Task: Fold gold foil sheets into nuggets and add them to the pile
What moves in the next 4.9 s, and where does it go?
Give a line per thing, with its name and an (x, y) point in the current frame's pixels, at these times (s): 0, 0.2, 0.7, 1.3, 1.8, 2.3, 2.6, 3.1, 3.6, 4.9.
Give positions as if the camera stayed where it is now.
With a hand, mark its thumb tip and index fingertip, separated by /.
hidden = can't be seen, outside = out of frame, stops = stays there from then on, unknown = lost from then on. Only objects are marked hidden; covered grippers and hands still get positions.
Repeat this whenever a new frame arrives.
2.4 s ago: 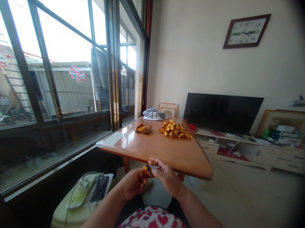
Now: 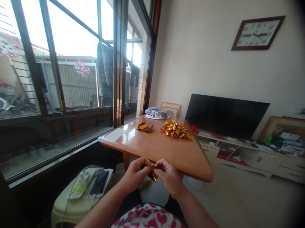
left hand: (153, 168)/(151, 170) (152, 167)/(150, 170) (151, 167)/(152, 169) (152, 167)/(154, 168) (153, 168)/(154, 167) stops
right hand: (154, 169)/(156, 168) (155, 169)/(156, 168) (156, 168)/(158, 166) (156, 167)/(158, 166) (156, 167)/(157, 166) (155, 167)/(158, 164) (156, 168)/(158, 164) (155, 169)/(157, 164) (156, 169)/(156, 161) (154, 167)/(154, 167)

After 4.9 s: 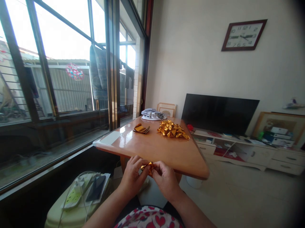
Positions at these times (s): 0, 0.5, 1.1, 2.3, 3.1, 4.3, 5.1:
folded gold foil nugget: (148, 167) (147, 166) (146, 166) (135, 159) (135, 161) (130, 167) (131, 170)
left hand: (150, 167)/(150, 168) (148, 164)/(147, 165) (146, 162)/(145, 166) (135, 172)/(139, 171) (121, 166)/(126, 163) (119, 164)/(125, 162) (123, 168)/(128, 164)
right hand: (151, 169)/(150, 169) (151, 172)/(150, 171) (153, 172)/(150, 173) (137, 166)/(136, 173) (135, 166)/(135, 172) (136, 170)/(139, 177) (139, 171)/(141, 178)

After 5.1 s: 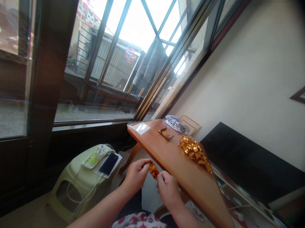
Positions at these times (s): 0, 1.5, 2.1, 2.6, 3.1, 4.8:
folded gold foil nugget: (153, 170) (164, 151) (176, 151) (189, 151) hidden hidden
left hand: (149, 165)/(154, 162) (162, 144)/(161, 148) (174, 144)/(172, 148) (174, 143)/(171, 146) (174, 145)/(171, 149) (173, 146)/(169, 151)
right hand: (160, 175)/(159, 183) (173, 158)/(170, 160) (181, 155)/(178, 161) (191, 156)/(191, 162) (203, 159)/(202, 163) unknown

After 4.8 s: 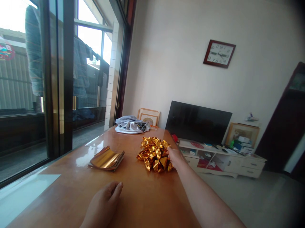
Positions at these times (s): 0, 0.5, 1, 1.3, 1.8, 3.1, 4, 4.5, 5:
gold foil sheet with white back: (106, 158) (106, 158) (106, 158) (106, 158) (107, 158) (122, 162) (145, 203) (148, 197) (147, 194)
left hand: (123, 184)/(121, 195) (123, 184)/(122, 194) (119, 180)/(119, 188) (112, 173)/(112, 180) (113, 167)/(114, 167) (118, 165)/(115, 168) (135, 192)/(133, 183) (146, 225)/(146, 214) (144, 215)/(144, 221)

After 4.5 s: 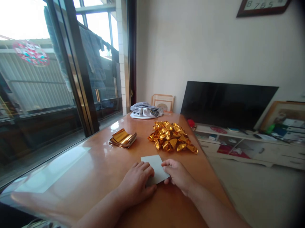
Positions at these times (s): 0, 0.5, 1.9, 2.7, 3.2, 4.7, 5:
left hand: (153, 188)/(153, 180) (151, 181)/(151, 185) (151, 181)/(157, 181) (146, 177)/(148, 180) (145, 177)/(146, 176) (157, 188)/(158, 187) (159, 189)/(159, 187)
right hand: (164, 169)/(162, 166) (165, 167)/(164, 167) (160, 175)/(160, 175) (162, 171)/(165, 179) (163, 171)/(166, 177) (166, 174)/(169, 175) (170, 173)/(170, 174)

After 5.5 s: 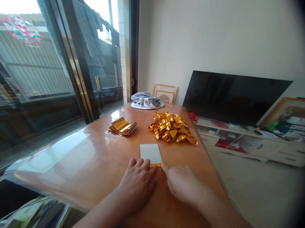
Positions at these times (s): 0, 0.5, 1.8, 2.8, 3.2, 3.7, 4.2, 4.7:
gold foil sheet with white back: (151, 155) (151, 156) (150, 155) (145, 149) (149, 155) (150, 158) stops
left hand: (158, 176)/(156, 174) (152, 181)/(149, 176) (142, 171)/(141, 172) (142, 157)/(142, 158) (151, 170)/(153, 170) (142, 171)/(145, 174) (140, 167)/(141, 169) (138, 166)/(141, 167)
right hand: (170, 178)/(161, 166) (171, 178)/(162, 165) (161, 165)/(160, 165) (158, 161)/(156, 158) (158, 168)/(157, 169) (157, 172)/(157, 173) (159, 167)/(160, 170) (159, 168)/(161, 170)

